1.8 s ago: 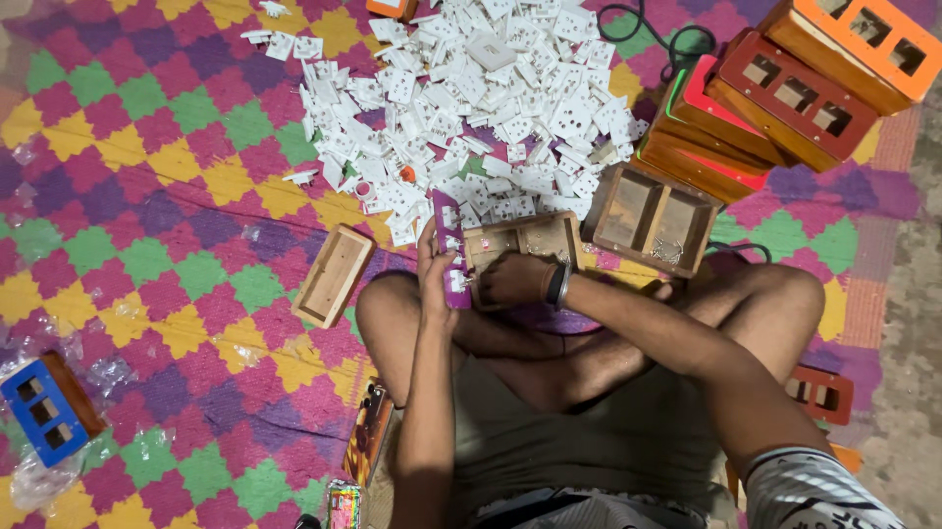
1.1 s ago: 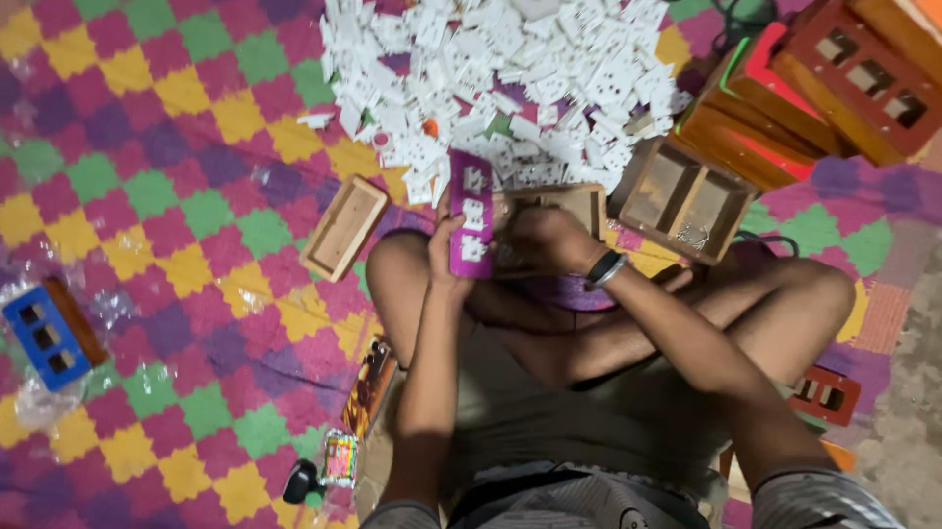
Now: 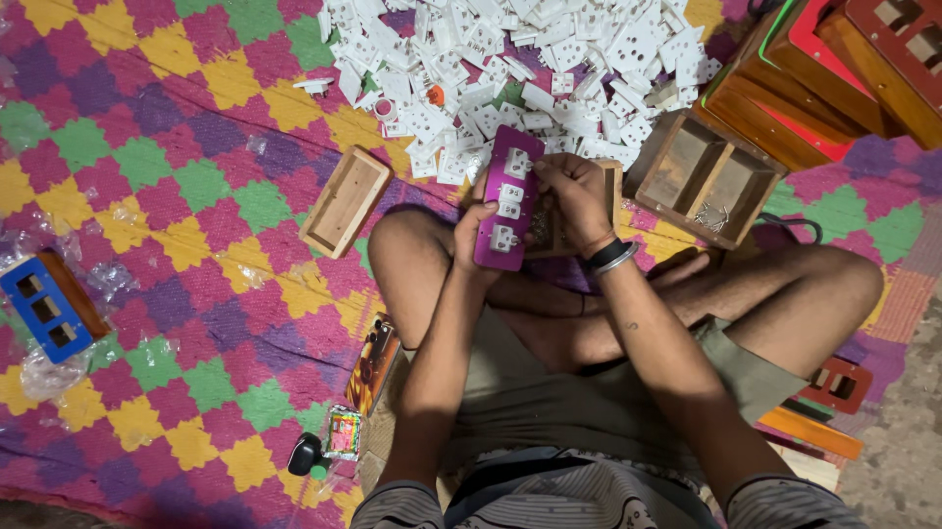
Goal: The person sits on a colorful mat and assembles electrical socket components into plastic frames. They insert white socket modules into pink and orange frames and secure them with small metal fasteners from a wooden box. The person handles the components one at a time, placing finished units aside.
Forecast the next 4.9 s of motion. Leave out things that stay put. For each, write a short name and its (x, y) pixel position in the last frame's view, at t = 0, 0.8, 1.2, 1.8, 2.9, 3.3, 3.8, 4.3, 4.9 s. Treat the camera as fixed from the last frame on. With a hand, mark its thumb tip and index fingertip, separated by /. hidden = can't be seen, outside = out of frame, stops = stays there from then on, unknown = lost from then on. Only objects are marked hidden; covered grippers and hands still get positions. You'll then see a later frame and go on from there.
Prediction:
pink faceplate with white sockets: (508, 198) (506, 199) (478, 196) (482, 197) (499, 200) stops
left hand: (489, 204)/(499, 165) (482, 202)/(513, 183) (463, 206)/(465, 161) (467, 203)/(467, 158) (482, 209)/(487, 162) (489, 210)/(500, 164) (484, 207)/(512, 191) stops
right hand: (539, 166)/(535, 167) (530, 178)/(537, 175) (541, 226)/(536, 220) (507, 240)/(529, 246) (540, 183)/(539, 179) (540, 172)/(537, 169) (536, 173)/(532, 169) (530, 176)/(529, 164) (520, 183)/(540, 175)

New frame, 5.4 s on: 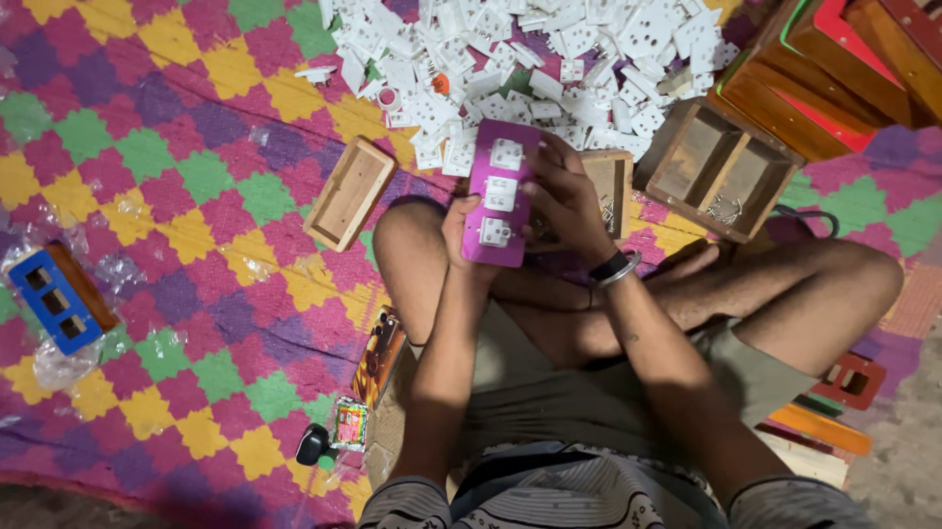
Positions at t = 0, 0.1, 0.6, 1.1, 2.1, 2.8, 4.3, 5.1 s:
pink faceplate with white sockets: (500, 193) (497, 193) (484, 185) (484, 179) (528, 203) (528, 204) (540, 208) (379, 187)
left hand: (470, 197)/(504, 172) (469, 196)/(507, 169) (460, 195)/(486, 163) (462, 184)/(490, 159) (519, 219)/(528, 164) (520, 219)/(531, 163) (544, 205)/(553, 180) (399, 224)/(355, 159)
right hand: (530, 191)/(525, 160) (540, 182)/(529, 168) (535, 197)/(538, 193) (532, 249)/(516, 238) (553, 167)/(553, 159) (547, 171)/(552, 164) (599, 161)/(598, 165) (640, 216)/(643, 213)

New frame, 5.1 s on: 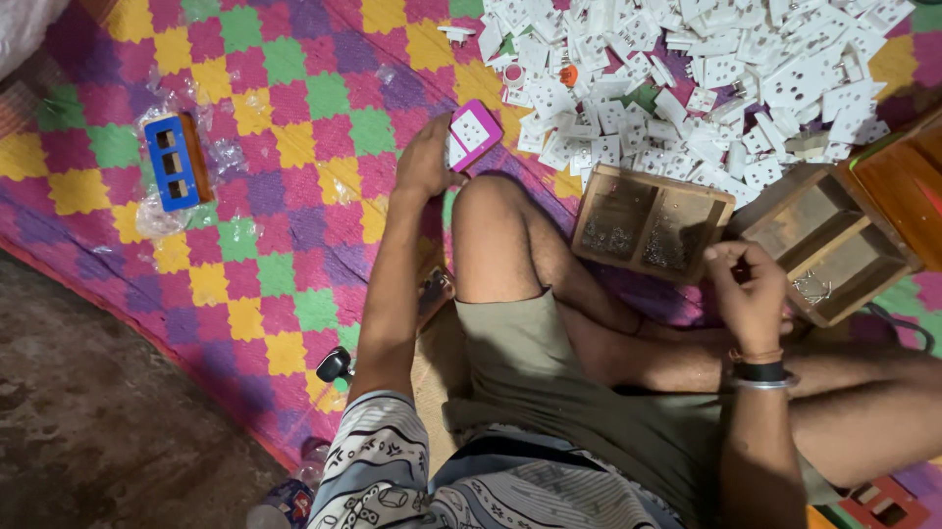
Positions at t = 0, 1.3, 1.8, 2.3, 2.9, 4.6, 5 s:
pink faceplate with white sockets: (461, 143) (456, 142) (460, 131) (490, 45) outside outside outside
small wooden switch box base: (430, 135) (430, 135) (473, 133) (530, 39) outside outside outside
orange three-slot faceplate: hidden hidden hidden hidden outside hidden (527, 76)
small wooden switch box base: hidden hidden hidden outside outside hidden (542, 85)
left hand: (466, 184)/(448, 108) (451, 193)/(420, 132) (449, 171)/(420, 119) (522, 94)/(477, 43) outside unknown
right hand: (711, 252)/(716, 251) (685, 251)/(695, 240) (686, 252)/(697, 237) (716, 264)/(727, 258) (721, 233)/(727, 228) (764, 266)/(768, 259) (725, 290)/(731, 283)

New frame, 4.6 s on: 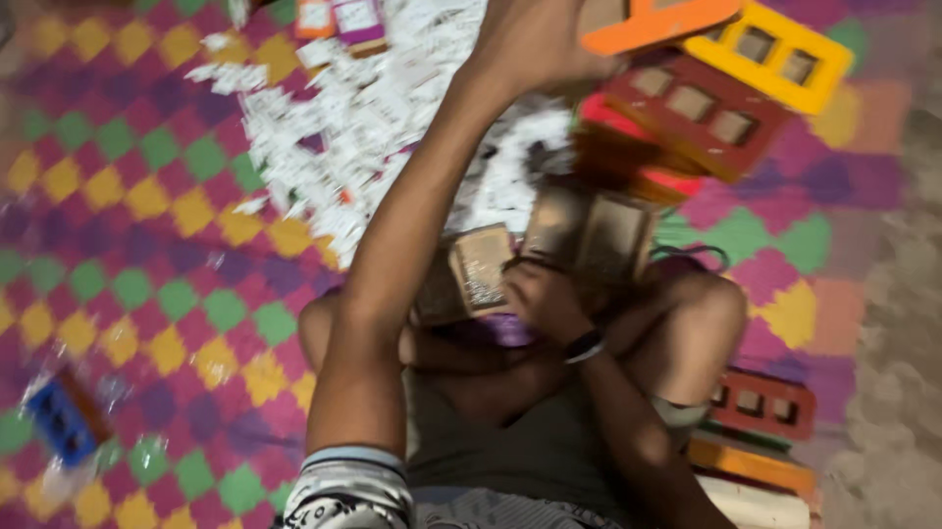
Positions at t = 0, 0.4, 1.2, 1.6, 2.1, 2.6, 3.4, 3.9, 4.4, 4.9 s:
pink faceplate with white sockets: (355, 15) (355, 15) (355, 15) outside (221, 169) (209, 288) (198, 286) stops
small wooden switch box base: (365, 40) (365, 40) (365, 40) (305, 102) (239, 170) (212, 291) (198, 283) (195, 262) (195, 262) hidden
orange three-slot faceplate: hidden (279, 234) (276, 332) stops
small wooden switch box base: hidden (299, 233) (279, 334) stops
maroon socket box with white sockets: hidden hidden hidden outside hidden hidden hidden hidden (360, 8) (250, 286)
right hand: (504, 288)/(506, 281) (493, 318)/(498, 309) (459, 255)/(476, 224) (463, 240)/(479, 215) (478, 258)/(500, 229) (476, 281)/(504, 257) (462, 287)/(483, 255) (473, 269)/(491, 247) (488, 286)/(505, 255) (486, 280)/(513, 265)

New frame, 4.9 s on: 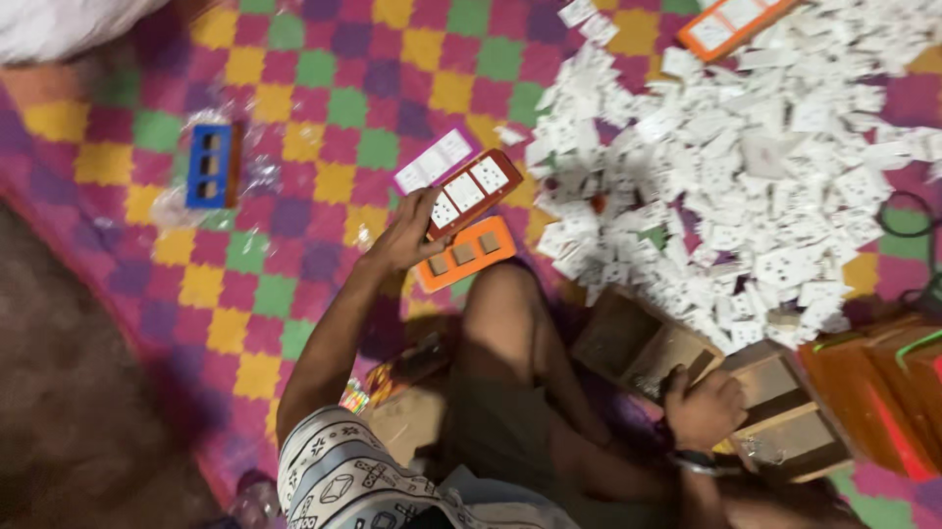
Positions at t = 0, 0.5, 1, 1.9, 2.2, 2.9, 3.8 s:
orange three-slot faceplate: (464, 254) (464, 254) (464, 254) (467, 250) (529, 246) (412, 182) (377, 173)
small wooden switch box base: (464, 257) (464, 257) (464, 257) (471, 256) (546, 265) (430, 192) (415, 210)
maroon socket box with white sockets: (471, 191) (447, 191) (456, 204) stops
left hand: (449, 244)/(436, 186) (432, 228)/(417, 176) (420, 162)/(378, 127) (464, 295)/(443, 243) (521, 316)/(516, 247) (451, 205)/(385, 210) (435, 191)/(369, 209)
right hand: (679, 368)/(714, 377) (668, 368)/(706, 381) (669, 369)/(709, 380) (667, 385)/(714, 383) (668, 395)/(698, 383) (630, 400)/(641, 385) (618, 407)/(632, 390)

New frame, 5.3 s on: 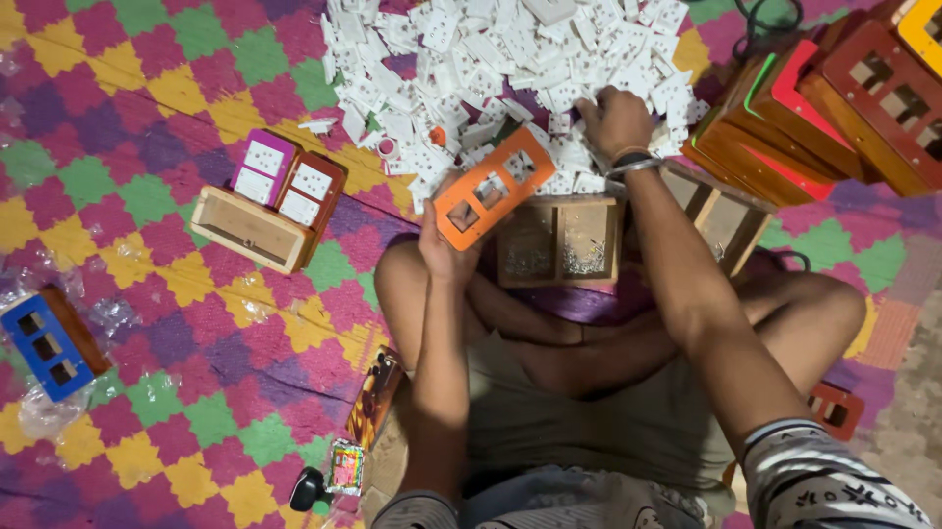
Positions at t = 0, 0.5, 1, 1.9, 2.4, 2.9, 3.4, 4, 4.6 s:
orange three-slot faceplate: (492, 188) (552, 206) (594, 235) (549, 220) (567, 227) (566, 228) (567, 235) (566, 241) (572, 244)
white socket module: hidden (573, 243) (567, 268) (520, 246) (535, 249) stops
left hand: (423, 203)/(455, 173) (500, 211)/(528, 190) (551, 219)/(577, 205) (526, 237)/(512, 203) (533, 236)/(535, 209) (538, 234)/(539, 209) (551, 238)/(543, 215) (532, 248)/(507, 219) (578, 280)/(578, 254)
right hand: (578, 101)/(596, 104) (598, 231)/(590, 229) (578, 251)/(578, 255) (595, 266)/(602, 261) (583, 264)/(586, 256) (599, 258)/(595, 264) (604, 261)/(601, 264) (597, 261)/(593, 261) (586, 263)/(578, 264)

